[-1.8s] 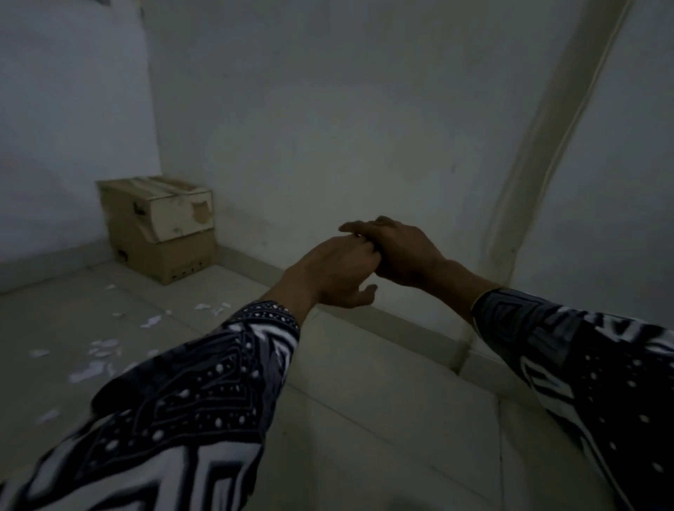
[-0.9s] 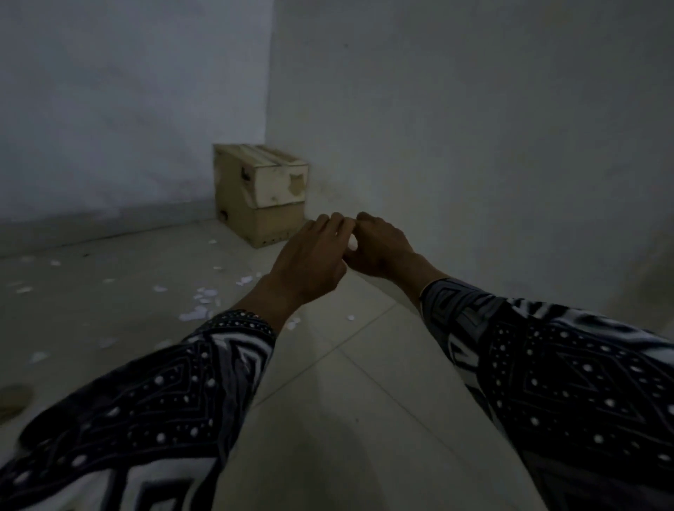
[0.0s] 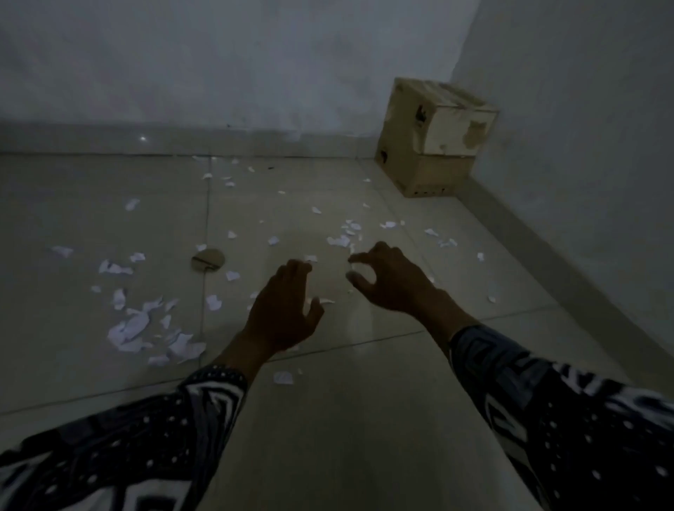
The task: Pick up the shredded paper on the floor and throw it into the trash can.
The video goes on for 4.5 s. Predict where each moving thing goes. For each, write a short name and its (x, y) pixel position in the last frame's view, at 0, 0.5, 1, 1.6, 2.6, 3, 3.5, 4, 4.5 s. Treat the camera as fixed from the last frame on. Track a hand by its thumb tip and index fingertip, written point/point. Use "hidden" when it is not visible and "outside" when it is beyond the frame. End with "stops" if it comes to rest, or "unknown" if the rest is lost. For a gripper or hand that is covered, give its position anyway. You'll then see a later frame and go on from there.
bunch of white paper scraps: (137, 331) (137, 331) (137, 331) (137, 331) (223, 338) (270, 352) (255, 343) (256, 328) (298, 321)
left hand: (319, 300)/(310, 270) (271, 370)/(267, 327) (253, 416)/(223, 349) (249, 344)/(219, 302) (226, 325)/(219, 319) (247, 335)/(255, 336) (249, 341)/(247, 328) (253, 340)/(243, 322) (266, 350)/(245, 330)
right hand: (348, 274)/(350, 258) (298, 380)/(298, 309) (253, 397)/(272, 320) (260, 368)/(277, 320) (260, 366)/(282, 315) (257, 377)/(281, 320) (255, 368)/(257, 331) (263, 330)/(269, 335) (307, 310)/(300, 336)

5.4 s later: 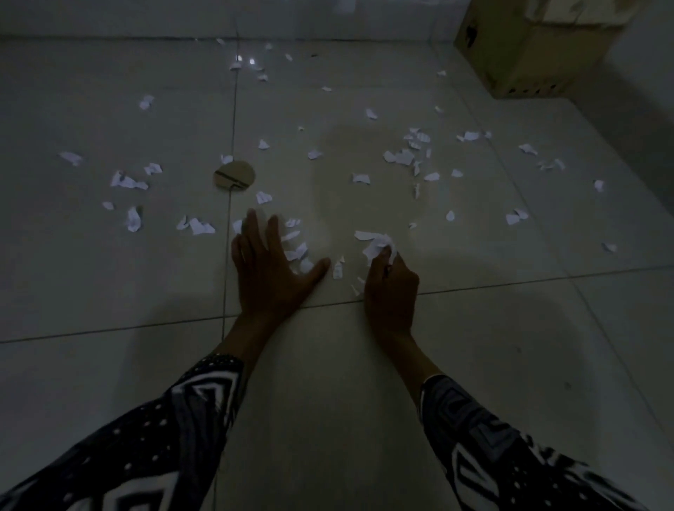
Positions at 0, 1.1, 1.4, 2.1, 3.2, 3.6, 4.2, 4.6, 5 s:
bunch of white paper scraps: (377, 249) (383, 247) (379, 248) (377, 251) outside outside hidden hidden hidden
small bunch of white paper scraps: (296, 252) (345, 281) (347, 275) hidden hidden hidden hidden hidden hidden
left hand: (327, 262)/(273, 218) (364, 289)/(346, 257) (355, 268)/(342, 265) (339, 266)/(330, 273) outside/(668, 53) outside unknown
right hand: (389, 250)/(375, 265) (390, 250)/(385, 245) (390, 251)/(380, 252) (380, 252)/(372, 251) outside outside unknown

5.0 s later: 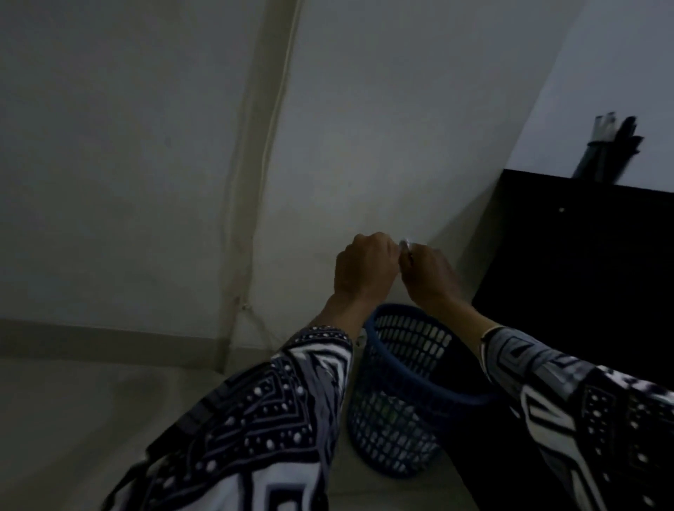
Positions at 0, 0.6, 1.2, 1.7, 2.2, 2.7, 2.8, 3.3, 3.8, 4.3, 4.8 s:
bunch of white paper scraps: (405, 248) (422, 333) hidden hidden hidden hidden hidden hidden hidden hidden hidden
left hand: (394, 236)/(382, 263) (378, 290)/(375, 310) (426, 320)/(424, 330) (420, 331)/(413, 337) (426, 326)/(408, 325) (420, 318)/(419, 324) (421, 322)/(417, 327) (425, 325)/(418, 330) (389, 295)/(378, 270) (318, 253)/(308, 221) (219, 231)/(202, 184)
right hand: (403, 241)/(405, 270) (417, 323)/(421, 347) (411, 362)/(414, 369) (419, 347)/(427, 356) (426, 340)/(429, 350) (431, 335)/(429, 347) (425, 339)/(426, 343) (428, 340)/(426, 341) (384, 304)/(384, 278) (315, 267)/(317, 237) (217, 221)/(214, 186)

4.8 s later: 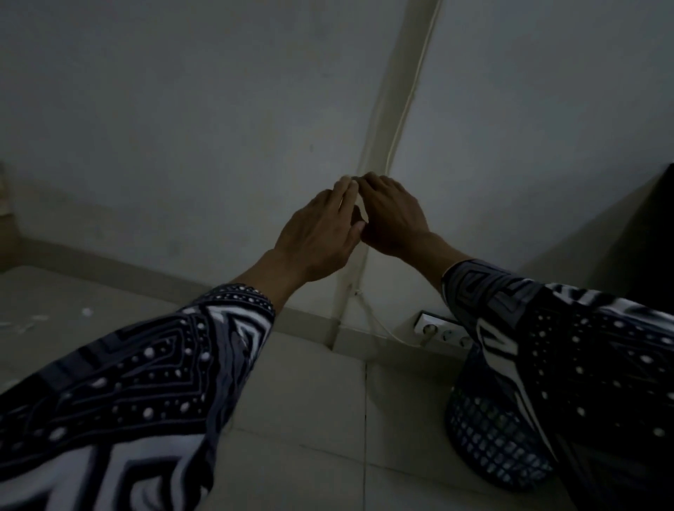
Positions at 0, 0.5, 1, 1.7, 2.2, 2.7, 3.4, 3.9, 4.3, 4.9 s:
left hand: (361, 219)/(349, 182) (308, 234)/(298, 205) (173, 258)/(157, 227) outside outside unknown
right hand: (354, 212)/(354, 183) (305, 227)/(304, 204) (175, 226)/(176, 211) outside outside unknown

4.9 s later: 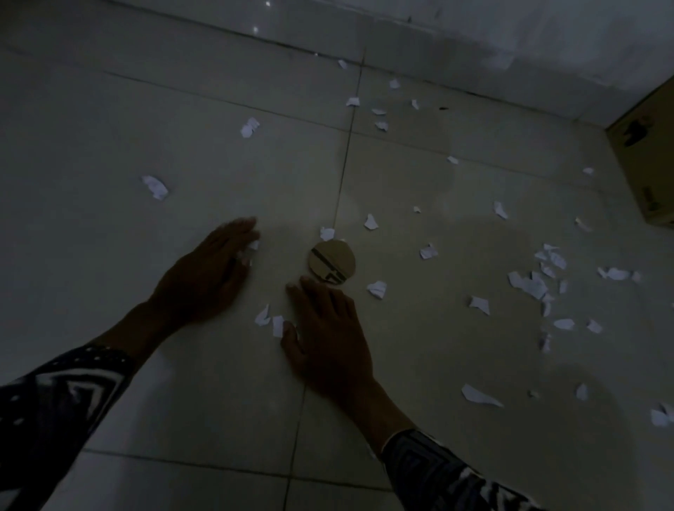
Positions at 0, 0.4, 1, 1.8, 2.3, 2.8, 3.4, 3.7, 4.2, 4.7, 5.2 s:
bunch of white paper scraps: (247, 251) (246, 254) (293, 326) (279, 335) (279, 335) (279, 335) (279, 335) (279, 335) (305, 343) (385, 491) outside
left hand: (245, 256)/(254, 226) (244, 252)/(250, 228) (287, 308)/(294, 282) (212, 227)/(216, 217) (246, 287)/(259, 276) (246, 169)/(242, 152) (262, 156)/(255, 130) (268, 176)/(263, 152) (293, 297)/(293, 306) (376, 480)/(386, 454) (278, 460)/(283, 430)
right hand: (288, 319)/(295, 284) (292, 320)/(296, 286) (276, 330)/(302, 281) (276, 325)/(297, 285) (275, 333)/(297, 287) (276, 337)/(288, 291) (277, 332)/(289, 284) (279, 331)/(293, 279) (288, 344)/(309, 294) (366, 508)/(389, 453) outside/(423, 450)

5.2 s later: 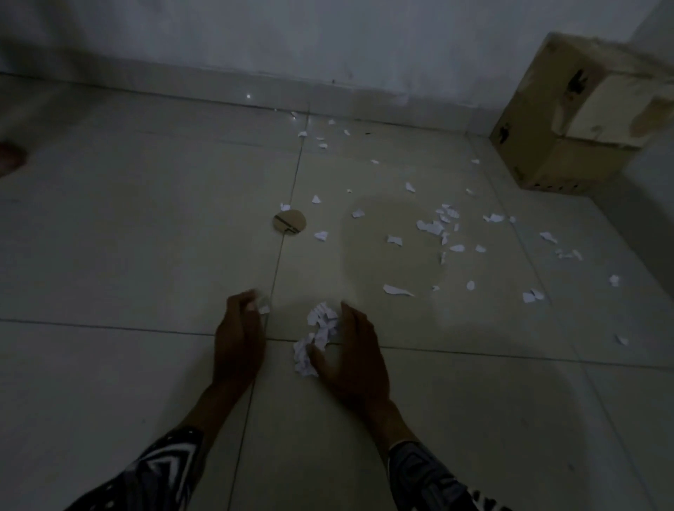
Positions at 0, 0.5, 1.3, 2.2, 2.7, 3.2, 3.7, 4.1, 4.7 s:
bunch of white paper scraps: (316, 337) (324, 338) (299, 355) (281, 355) (301, 363) (357, 354) (359, 358) (359, 359) (372, 356)
few small white paper scraps: hidden hidden hidden hidden hidden (324, 391) (319, 382) (312, 369) (310, 351)
left hand: (250, 304)/(254, 296) (317, 301)/(325, 318) (266, 319)/(282, 318) (260, 325)/(275, 325) (261, 324)/(278, 329) (308, 356)/(302, 350) (333, 386)/(309, 372) (309, 372)/(303, 372) (305, 353)/(302, 361)
right hand: (310, 342)/(345, 300) (303, 359)/(328, 309) (279, 381)/(310, 325) (275, 364)/(278, 339) (303, 340)/(308, 343) (360, 337)/(357, 352) (360, 346)/(371, 363) (362, 344)/(367, 365) (373, 341)/(381, 360)

